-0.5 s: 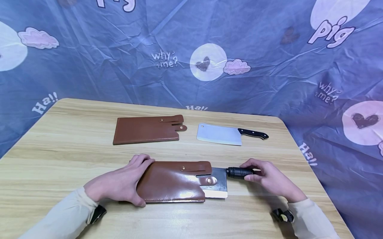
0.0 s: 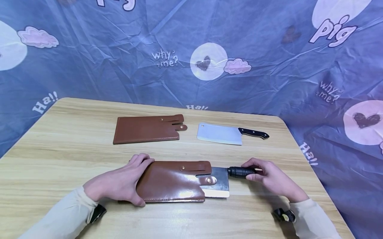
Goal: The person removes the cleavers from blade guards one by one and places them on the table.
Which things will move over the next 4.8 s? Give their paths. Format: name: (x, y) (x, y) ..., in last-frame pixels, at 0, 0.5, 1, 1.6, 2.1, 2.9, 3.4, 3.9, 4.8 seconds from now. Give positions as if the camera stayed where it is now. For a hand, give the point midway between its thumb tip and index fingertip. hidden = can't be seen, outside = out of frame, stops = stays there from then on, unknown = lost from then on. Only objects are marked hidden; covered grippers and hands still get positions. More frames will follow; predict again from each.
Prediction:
brown leather blade guard: (168, 182) (167, 181) (166, 181) (164, 179) (162, 179) (158, 178) (154, 177) (151, 176) (145, 175)
dark steel cleaver with ribbed black handle: (222, 180) (223, 179) (224, 179) (224, 178) (225, 178) (229, 177) (234, 175) (241, 174) (247, 177)
left hand: (152, 184) (152, 184) (150, 183) (149, 182) (148, 182) (143, 181) (140, 180) (136, 179) (131, 179)
right hand: (248, 175) (249, 174) (251, 173) (255, 172) (258, 171) (264, 171) (271, 170) (279, 172) (285, 176)

